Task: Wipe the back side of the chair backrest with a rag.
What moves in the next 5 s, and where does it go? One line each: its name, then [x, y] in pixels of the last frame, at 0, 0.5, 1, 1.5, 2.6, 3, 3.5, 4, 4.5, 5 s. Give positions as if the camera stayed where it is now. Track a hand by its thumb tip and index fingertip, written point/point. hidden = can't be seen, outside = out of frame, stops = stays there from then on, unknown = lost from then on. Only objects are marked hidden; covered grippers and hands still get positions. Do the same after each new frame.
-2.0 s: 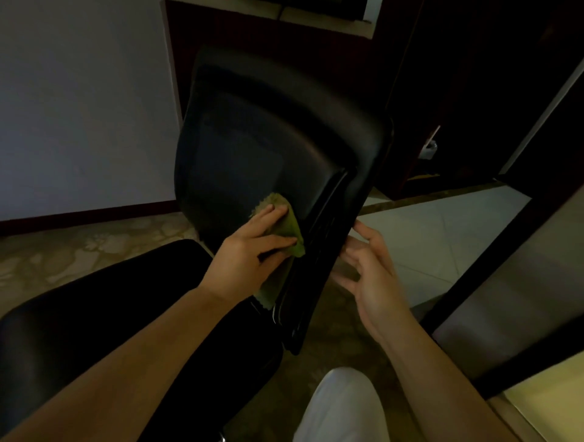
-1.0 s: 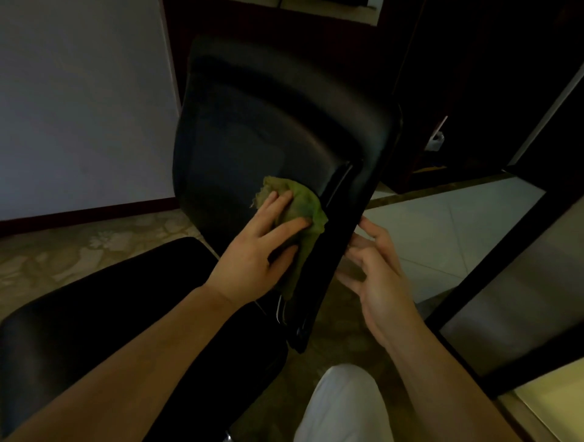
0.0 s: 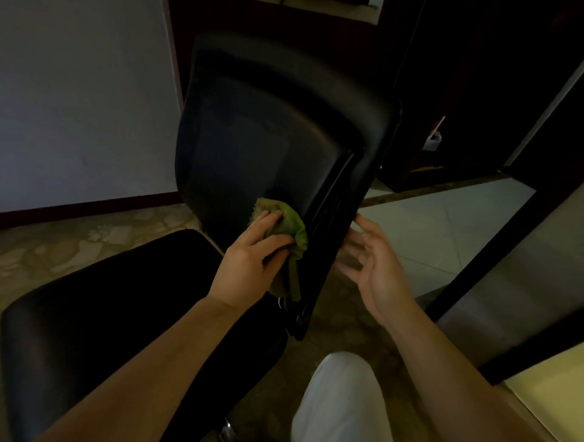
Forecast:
green rag: [282, 236] [285, 234] [266, 249] [285, 233] [281, 245] [287, 242] [280, 252] [283, 255] [281, 264] [268, 266]
left hand: [283, 253]/[291, 239] [285, 249]/[292, 236] [265, 257]/[271, 242] [290, 248]/[295, 234] [285, 265]/[290, 257] [286, 254]/[295, 239] [281, 270]/[285, 262] [282, 266]/[286, 248] [284, 278]/[289, 259] [254, 271]/[264, 258]
right hand: [360, 235]/[347, 215] [333, 239]/[338, 229] [335, 238]/[339, 232] [330, 245]/[338, 232] [353, 247]/[340, 229] [355, 248]/[338, 230] [351, 248]/[339, 228] [352, 261]/[340, 238] stops

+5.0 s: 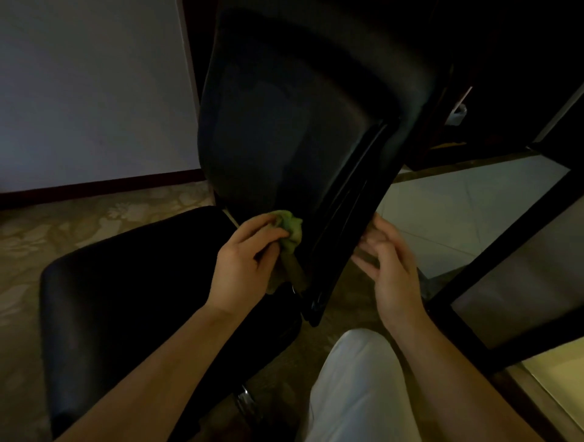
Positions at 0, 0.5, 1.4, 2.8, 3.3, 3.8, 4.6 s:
green rag: [287, 239] [297, 235] [297, 239] [289, 259] [284, 273] [286, 261] [284, 279]
left hand: [272, 243]/[282, 230] [302, 253]/[306, 229] [297, 262]/[304, 241] [290, 277]/[296, 261] [282, 285]/[290, 270] [287, 276]/[292, 261] [279, 289]/[283, 275]
right hand: [374, 234]/[363, 209] [371, 235]/[362, 211] [372, 241]/[360, 215] [358, 253]/[352, 228] [357, 251]/[352, 228] [364, 250]/[349, 233] [369, 249]/[350, 237]

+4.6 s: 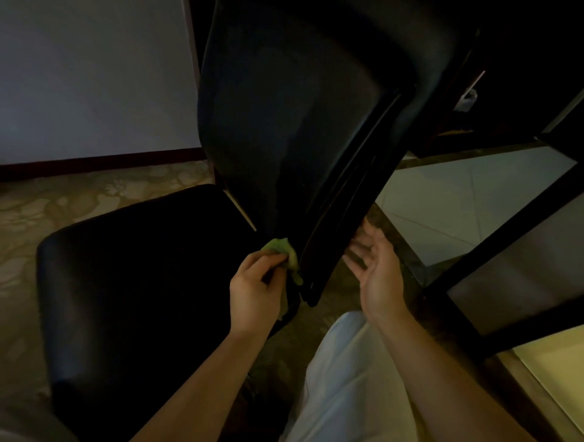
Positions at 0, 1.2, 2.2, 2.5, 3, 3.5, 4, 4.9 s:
green rag: [284, 258] [255, 208] [323, 168] [330, 163] [329, 158] [328, 160] [330, 165] [324, 175]
left hand: [278, 268]/[283, 254] [251, 215]/[255, 200] [320, 188]/[340, 175] [338, 189]/[338, 173] [346, 182]/[340, 164] [343, 184]/[337, 177] [345, 183]/[338, 169] [340, 196]/[335, 170]
right hand: [373, 230]/[353, 217] [404, 196]/[384, 175] [429, 166]/[418, 127] [424, 165]/[418, 123] [417, 168]/[415, 124] [418, 170]/[417, 126] [397, 203]/[385, 165] [398, 202]/[387, 163]

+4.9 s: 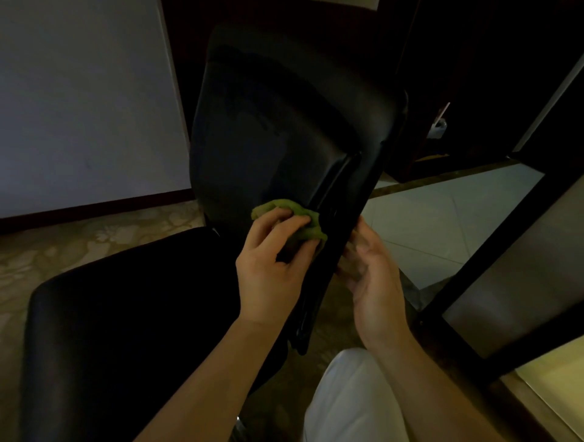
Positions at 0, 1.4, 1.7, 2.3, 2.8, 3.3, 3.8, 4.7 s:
green rag: [292, 222] [288, 228] [287, 226] [280, 248] [284, 235] [281, 234] [282, 235] [282, 250]
left hand: [309, 240]/[302, 217] [300, 243]/[301, 227] [300, 248]/[299, 238] [294, 262]/[293, 250] [300, 256]/[298, 246] [303, 256]/[301, 247] [302, 254]/[299, 247] [296, 262]/[295, 250]
right hand: [359, 244]/[345, 210] [352, 246]/[347, 209] [352, 249]/[349, 211] [357, 256]/[337, 229] [348, 264]/[332, 237] [344, 266]/[331, 237] [342, 267]/[330, 237] [350, 266]/[336, 237]

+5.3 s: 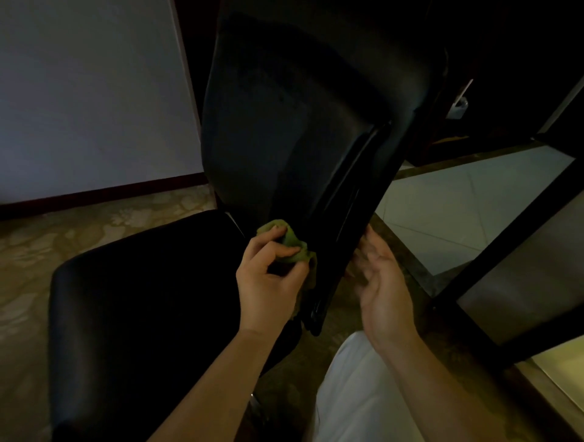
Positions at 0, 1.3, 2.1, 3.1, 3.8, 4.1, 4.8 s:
green rag: [289, 246] [289, 275] [302, 236] [295, 238] [290, 246] [299, 246] [289, 255]
left hand: [302, 260]/[300, 255] [293, 275]/[290, 270] [309, 241]/[305, 224] [306, 258]/[300, 236] [298, 270]/[296, 263] [304, 261]/[302, 252] [296, 278]/[296, 265]
right hand: [366, 252]/[356, 219] [362, 267]/[348, 240] [358, 267]/[349, 241] [356, 272]/[348, 238] stops

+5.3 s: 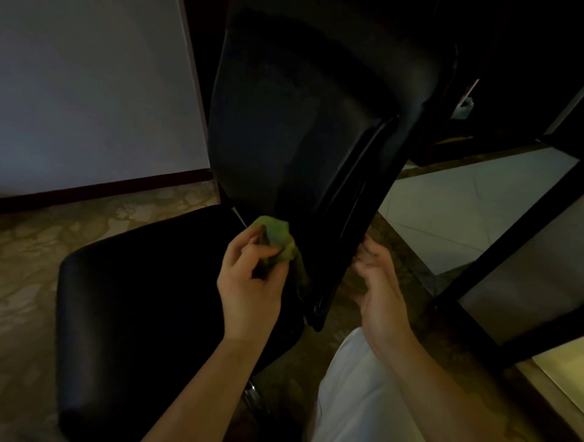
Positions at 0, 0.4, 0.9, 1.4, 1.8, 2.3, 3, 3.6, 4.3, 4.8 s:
green rag: [276, 242] [293, 238] [290, 242] [298, 238] [289, 251] [296, 249] [287, 273] [293, 252] [290, 258] [277, 266]
left hand: [284, 259]/[282, 249] [310, 263]/[302, 237] [296, 268]/[297, 239] [309, 259]/[306, 239] [301, 272]/[296, 268] [307, 259]/[305, 253] [294, 285]/[290, 281] [307, 273]/[304, 269] [308, 281]/[297, 278] [281, 286]/[278, 281]
right hand: [355, 264]/[350, 234] [354, 261]/[352, 235] [355, 264]/[353, 235] [357, 265]/[353, 233] [355, 261]/[354, 233] [366, 251]/[349, 235] [359, 256]/[348, 240] [359, 260]/[347, 242] [348, 261]/[347, 238] [347, 264]/[348, 241]

